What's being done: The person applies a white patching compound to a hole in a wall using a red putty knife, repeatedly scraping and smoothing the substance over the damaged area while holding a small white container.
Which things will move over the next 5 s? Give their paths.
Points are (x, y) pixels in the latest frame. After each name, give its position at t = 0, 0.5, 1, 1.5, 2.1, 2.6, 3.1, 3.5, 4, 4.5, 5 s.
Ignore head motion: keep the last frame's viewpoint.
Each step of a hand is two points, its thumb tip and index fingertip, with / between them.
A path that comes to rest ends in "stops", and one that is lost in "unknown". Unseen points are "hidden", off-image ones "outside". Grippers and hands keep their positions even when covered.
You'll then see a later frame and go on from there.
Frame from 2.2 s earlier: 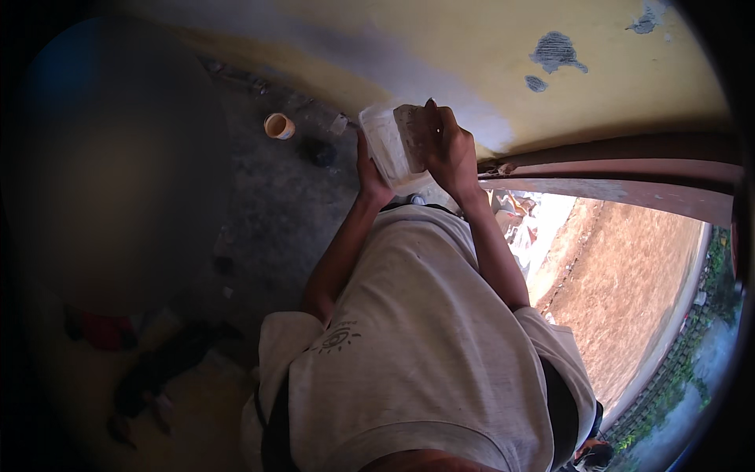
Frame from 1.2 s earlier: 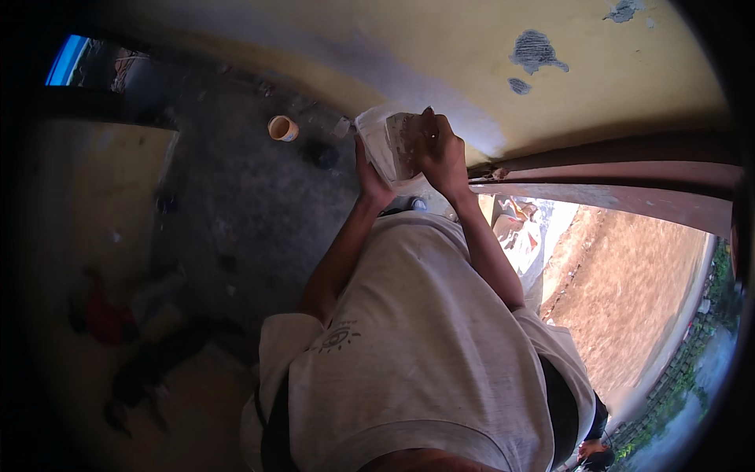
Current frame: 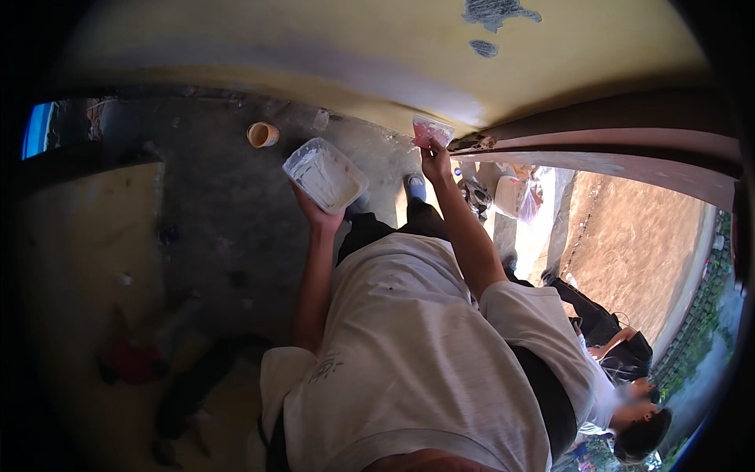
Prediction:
translucent plastic container of putty: (326, 176) (311, 180) (324, 175) (319, 176) stops
red putty knife: (432, 132) (439, 127) (451, 135) (443, 121) (437, 139) (450, 123) (435, 126) (441, 125) (437, 136) (447, 132) (437, 127)
left hand: (292, 177)/(315, 155) (277, 179)/(303, 160) (293, 173)/(316, 155) (288, 173)/(310, 156) unknown
right hand: (434, 138)/(429, 135) (440, 131)/(439, 126) (456, 145)/(455, 142) (447, 122)/(444, 116) (439, 145)/(433, 140) (454, 134)/(451, 128) (437, 133)/(433, 127) (441, 131)/(436, 124) (444, 141)/(438, 136) (450, 148)/(446, 142) (440, 135)/(436, 129)

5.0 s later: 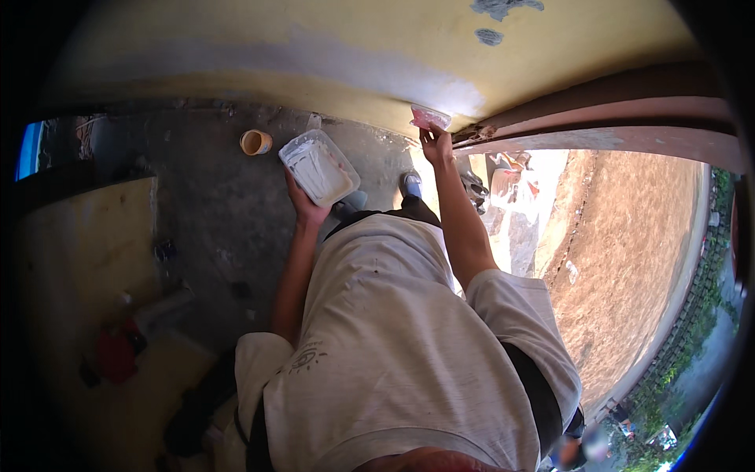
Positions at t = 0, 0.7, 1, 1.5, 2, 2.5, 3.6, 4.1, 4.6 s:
translucent plastic container of putty: (319, 168) (321, 167) (320, 165) (317, 168) (320, 168) (322, 169) (322, 171) (279, 185) (279, 187)
red putty knife: (429, 118) (424, 126) (430, 104) (427, 127) (438, 116) (424, 132) (331, 171) (277, 190) (271, 188)
right hand: (433, 126)/(428, 120) (430, 132)/(425, 126) (440, 108)/(435, 103) (426, 138)/(420, 134) (446, 129)/(443, 120) (425, 140)/(420, 135) (343, 155)/(345, 151) (280, 170)/(283, 160) (271, 176)/(271, 163)

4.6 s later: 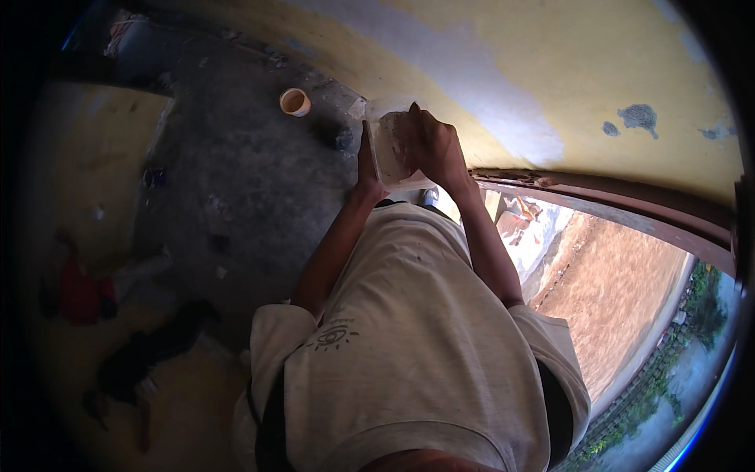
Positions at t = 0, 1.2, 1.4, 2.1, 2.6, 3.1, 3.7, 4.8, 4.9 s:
translucent plastic container of putty: (389, 147) (397, 145) (405, 146) (429, 155) (438, 168) (442, 167) (435, 164) (432, 160) (430, 160)
red putty knife: (401, 143) (444, 145) (463, 143) (504, 168) (520, 160) (510, 161) (506, 169) (516, 156) (524, 157)
left hand: (364, 125)/(404, 118) (364, 126)/(403, 119) (373, 125)/(410, 122) (404, 135)/(431, 134) (414, 150)/(437, 146) (422, 149)/(444, 147) (412, 143)/(436, 142) (409, 137)/(433, 137) (406, 138)/(431, 137)
right hand: (410, 132)/(413, 121) (462, 133)/(442, 129) (479, 149)/(466, 133) (505, 171)/(500, 168) (520, 170)/(519, 165) (512, 164)/(507, 161) (507, 175)/(504, 171) (518, 161)/(517, 157) (526, 168)/(525, 163)

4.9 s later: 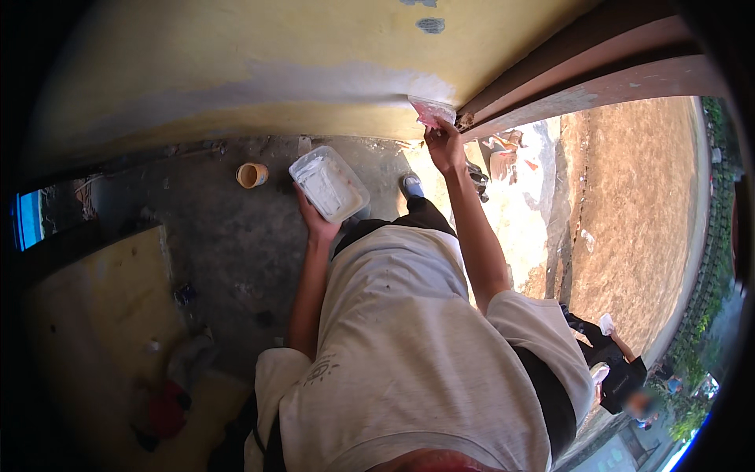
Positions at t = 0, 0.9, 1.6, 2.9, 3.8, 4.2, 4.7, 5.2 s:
translucent plastic container of putty: (329, 185) (333, 183) (329, 182) (333, 170) (335, 189) stops
red putty knife: (432, 112) (421, 125) (339, 178) (417, 149) (428, 117) (424, 133) (430, 119) (432, 118)
left hand: (292, 185)/(319, 164) (297, 178)/(325, 159) (287, 177)/(329, 154) (299, 166)/(332, 149) (306, 184)/(332, 170) stops
right hand: (440, 122)/(437, 117) (435, 138)/(429, 133) (341, 173)/(348, 168) (432, 155)/(426, 146) (432, 120)/(429, 117) (429, 139)/(426, 135) (433, 124)/(430, 121) (437, 129)/(435, 124)

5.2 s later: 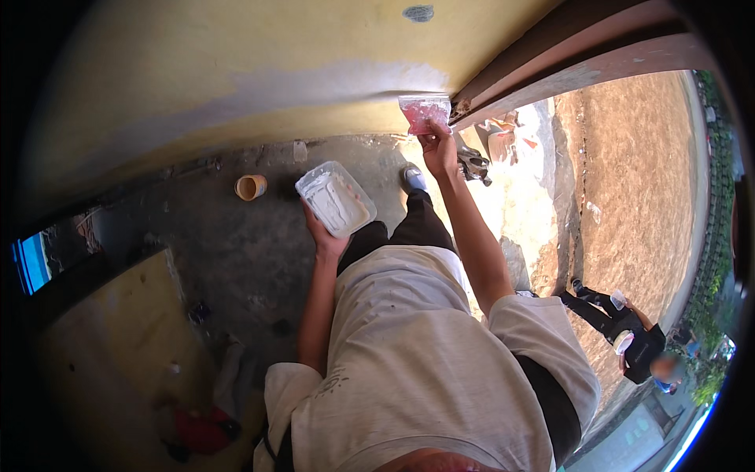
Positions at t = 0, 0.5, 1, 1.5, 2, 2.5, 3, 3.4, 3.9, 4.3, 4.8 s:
red putty knife: (425, 113) (420, 102) (420, 128) (430, 106) (421, 127) (419, 105) (424, 131) (427, 106) (422, 133) (428, 104) (427, 128)
right hand: (431, 124)/(428, 119) (430, 107)/(417, 105) (423, 135)/(416, 130) (435, 112)/(429, 106) (425, 131)/(419, 127) (424, 111)/(416, 104) (437, 137)/(429, 133) (436, 105)/(427, 102) (426, 140)/(417, 135) (434, 110)/(423, 103) (430, 134)/(426, 130)

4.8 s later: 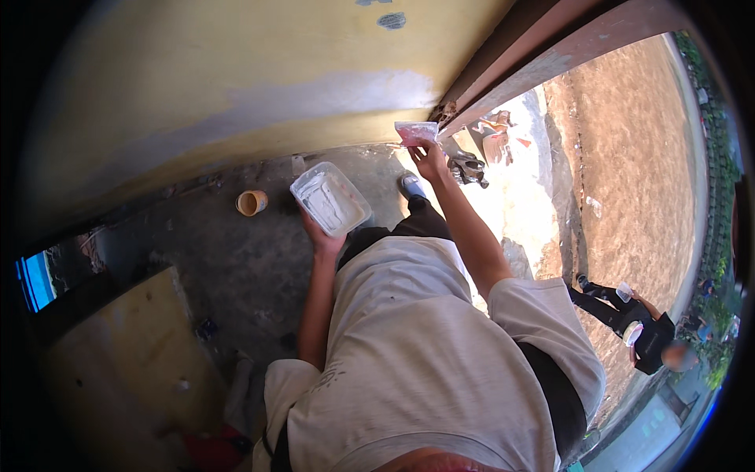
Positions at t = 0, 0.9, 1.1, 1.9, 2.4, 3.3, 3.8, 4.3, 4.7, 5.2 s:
translucent plastic container of putty: (330, 199) (331, 194) (308, 210) (263, 253) (264, 238) (275, 232) (275, 234) (282, 222) (281, 206) (298, 183)
red putty knife: (416, 133) (364, 185) (315, 202) (241, 254) (249, 256) (263, 246) (268, 231) (264, 240) (273, 215) (294, 187)
left hand: (303, 199)/(323, 181) (288, 197)/(321, 168) (270, 216)/(302, 181) (243, 259)/(247, 230) (248, 248)/(254, 221) (257, 236)/(264, 209) (250, 239)/(258, 211) (260, 228)/(268, 205) (258, 209)/(275, 180) (264, 177)/(297, 156)
right hand: (420, 139)/(415, 135) (373, 175)/(381, 168) (322, 195)/(327, 186) (249, 258)/(234, 243) (253, 248)/(245, 233) (263, 237)/(268, 225) (266, 227)/(267, 214) (266, 235)/(263, 216) (275, 208)/(284, 201) (294, 180)/(304, 175)

